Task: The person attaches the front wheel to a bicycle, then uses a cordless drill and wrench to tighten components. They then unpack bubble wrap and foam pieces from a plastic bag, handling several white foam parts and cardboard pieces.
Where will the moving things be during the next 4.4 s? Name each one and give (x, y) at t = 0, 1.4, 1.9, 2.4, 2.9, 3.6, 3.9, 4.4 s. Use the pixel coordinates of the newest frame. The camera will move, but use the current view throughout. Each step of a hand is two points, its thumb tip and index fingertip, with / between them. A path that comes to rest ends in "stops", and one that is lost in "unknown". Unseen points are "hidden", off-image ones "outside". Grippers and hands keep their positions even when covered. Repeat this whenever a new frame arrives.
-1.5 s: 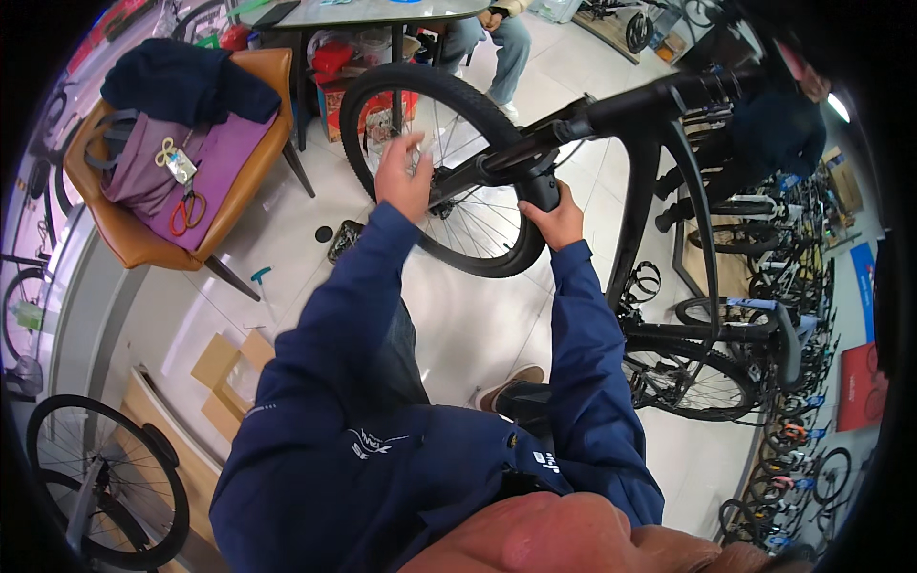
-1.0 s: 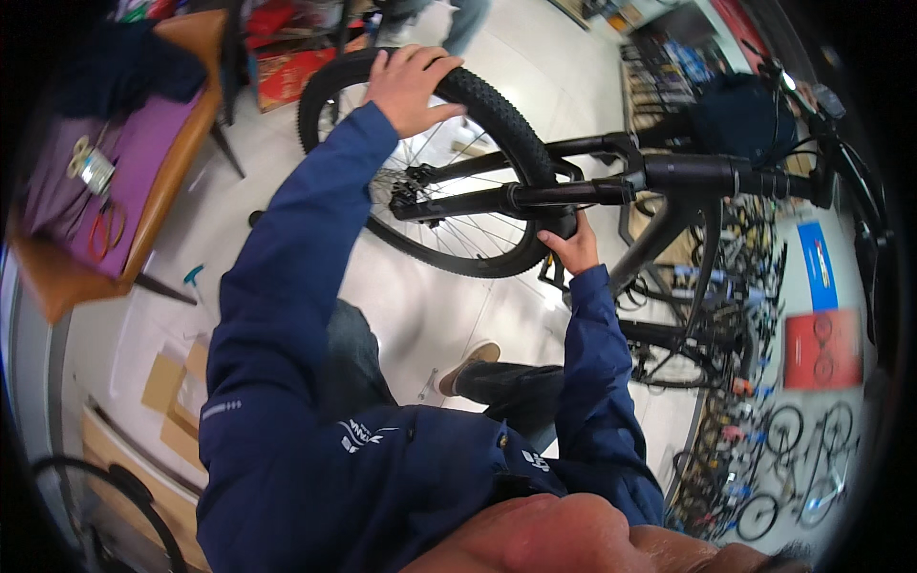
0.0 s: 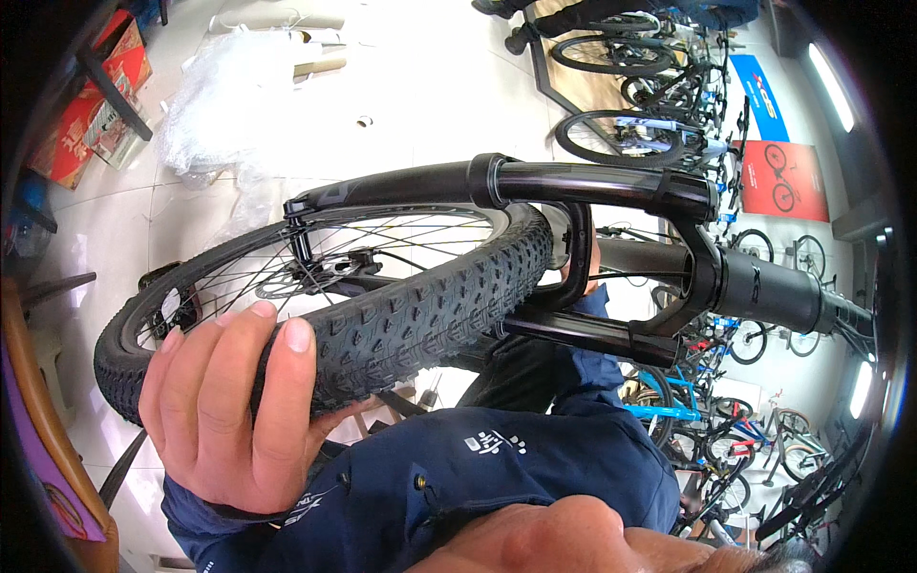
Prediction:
black bicycle: (630, 258) (618, 295) (624, 305) (626, 282) (625, 280) (598, 238) (616, 244) (637, 295)
left hand: (357, 390)/(289, 328) (609, 173)/(402, 18) outside unknown
right hand: (559, 239)/(571, 199) (355, 239)/(396, 174) (338, 241)/(369, 185) (359, 267)/(379, 213) (330, 260)/(344, 182) (379, 231)/(380, 185) (296, 282)/(346, 166) (400, 284)/(414, 209)

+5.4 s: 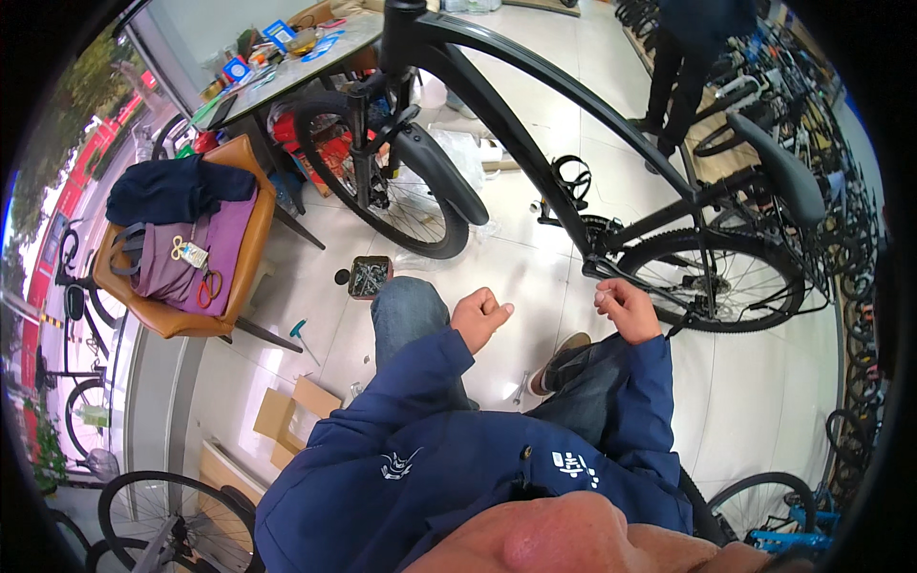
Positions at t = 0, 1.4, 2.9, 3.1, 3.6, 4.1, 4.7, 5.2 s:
left hand: (510, 304)/(487, 317) (505, 313)/(477, 323) (509, 311)/(480, 322) (510, 312)/(481, 323) (509, 311)/(483, 323) (508, 311)/(481, 322) (517, 308)/(490, 320) (532, 298)/(541, 292)
right hand: (600, 297)/(599, 291) (601, 297)/(600, 291) (602, 296)/(599, 291) (611, 289)/(600, 290) (610, 286)/(600, 290) (609, 285)/(602, 298) (608, 290)/(607, 294) (625, 258)/(618, 253)

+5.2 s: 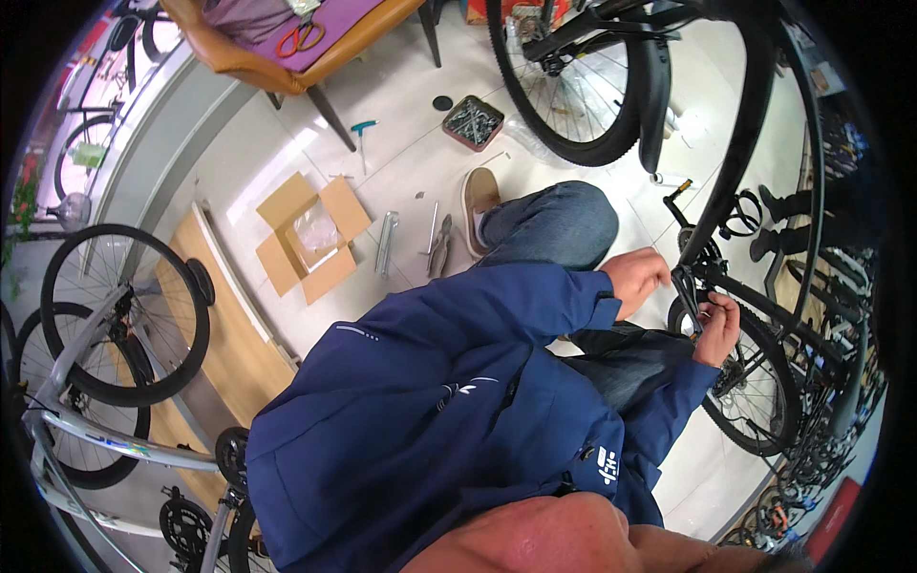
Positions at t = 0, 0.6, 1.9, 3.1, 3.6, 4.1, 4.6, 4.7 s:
black pedal with orange reflector: hidden hidden (684, 344) (686, 327) (625, 293) (681, 287) (683, 348) (672, 344)
left hand: (654, 276)/(665, 278) (653, 298)/(654, 305) (626, 140)/(603, 152) (626, 150)/(598, 160) (628, 152)/(604, 162) (629, 149)/(602, 161) stops
right hand: (719, 303)/(717, 294) (726, 315)/(713, 309) (647, 361)/(667, 370) (675, 326)/(678, 320) (592, 285)/(614, 291) (655, 299)/(666, 283) (659, 344)/(677, 352) (646, 339)/(663, 353)

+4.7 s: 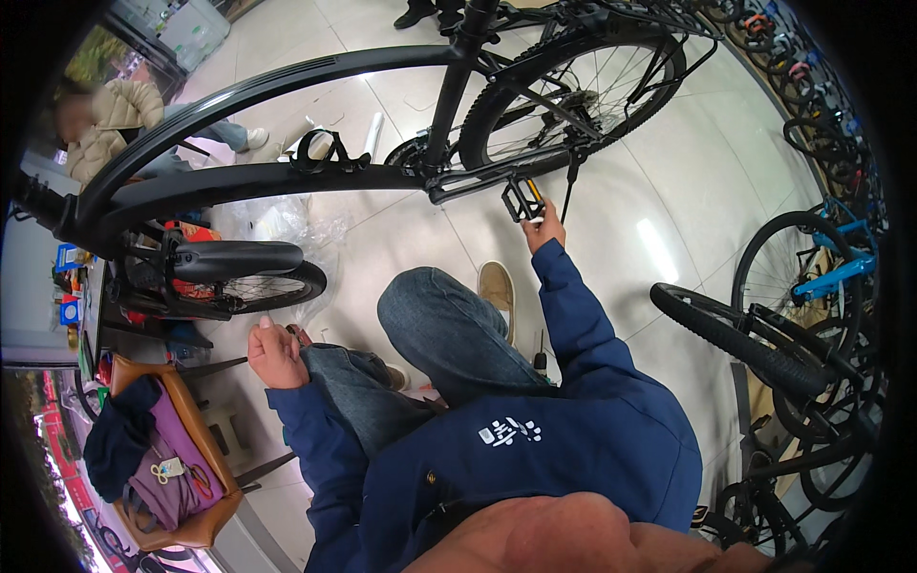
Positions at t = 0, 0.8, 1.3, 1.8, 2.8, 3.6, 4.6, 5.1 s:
teal cordless drill: (540, 362) (540, 362) (540, 362) (552, 382) (630, 405) (630, 405) hidden hidden
low wooden stool: hidden hidden (529, 377) (529, 377) (529, 377) (529, 377) (450, 402) (499, 389)
left hand: (261, 318)/(273, 344) (247, 327)/(261, 344) (236, 310)/(246, 335) (239, 294)/(246, 320) (243, 289)/(249, 316) (241, 293)/(249, 319) (322, 426)/(336, 433) (435, 443)/(445, 450)
right hand: (520, 223)/(541, 200) (558, 377)/(559, 381) (594, 385)/(599, 384) (547, 406)/(549, 388) (574, 389)/(596, 392) (602, 388)/(602, 390) (542, 361)/(540, 360) (480, 326)/(478, 319)

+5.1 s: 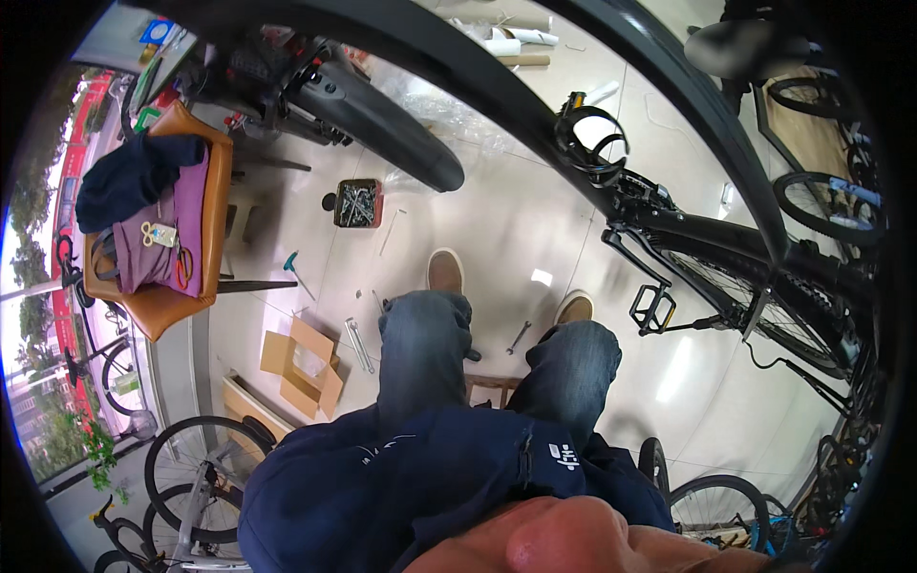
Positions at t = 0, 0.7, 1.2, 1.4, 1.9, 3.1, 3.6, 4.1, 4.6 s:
small clear plastic bag: (308, 362) (308, 362) (308, 362) (308, 362) (308, 362) (307, 360) (313, 356) (297, 332) (403, 268)
left hand: (408, 380)/(409, 390) (445, 385)/(447, 388) (375, 375)/(383, 377) (361, 368)/(372, 369) (383, 350)/(368, 351) (325, 363)/(312, 361) (324, 353)/(320, 360) (310, 317)/(300, 313) (398, 260)/(394, 227)
right hand: (527, 337)/(530, 328) (513, 188)/(537, 159) (595, 263)/(596, 251) (616, 288)/(618, 285) (614, 294)/(619, 291) unknown

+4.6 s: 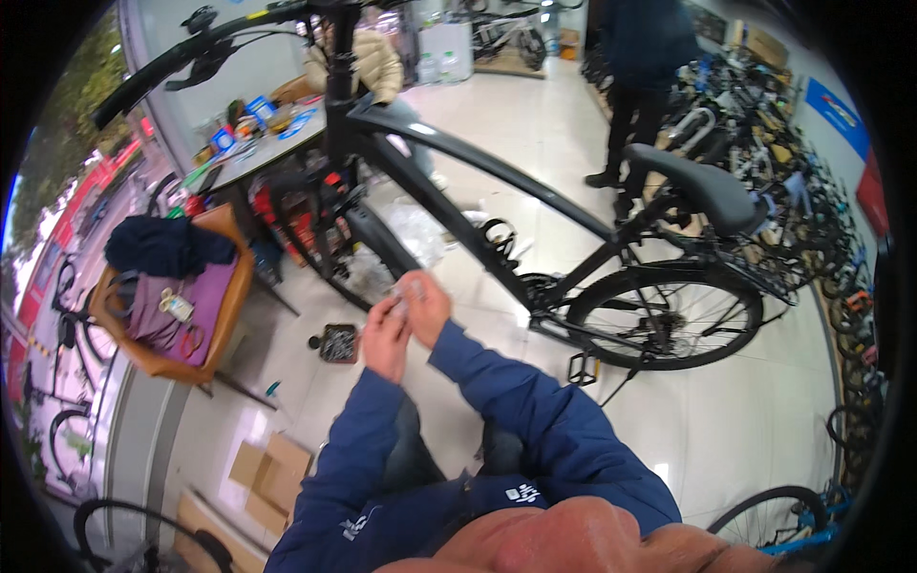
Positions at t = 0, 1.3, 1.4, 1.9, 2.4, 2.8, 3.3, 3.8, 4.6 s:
small clear plastic bag: (401, 299) (501, 200) (644, 108) hidden hidden hidden hidden hidden hidden
screwdriver with green and orange handle: (417, 464) (417, 464) (417, 464) (417, 464) (417, 464) (417, 464) (417, 464) (422, 476) (364, 464)
left hand: (393, 311)/(391, 294) (395, 300)/(416, 300) (390, 303)/(407, 306) (346, 318)/(352, 333) (356, 327)/(361, 340) (352, 325)/(346, 345) (337, 460)/(345, 466) (427, 473)/(419, 483) (365, 471)/(361, 475)
right hand: (405, 283)/(399, 282) (516, 195)/(499, 193) (648, 117)/(612, 117) (493, 276)/(481, 268) (433, 286)/(446, 267) (442, 345)/(442, 340) (521, 311)/(517, 301) (554, 346)/(552, 345) (554, 346)/(553, 347)

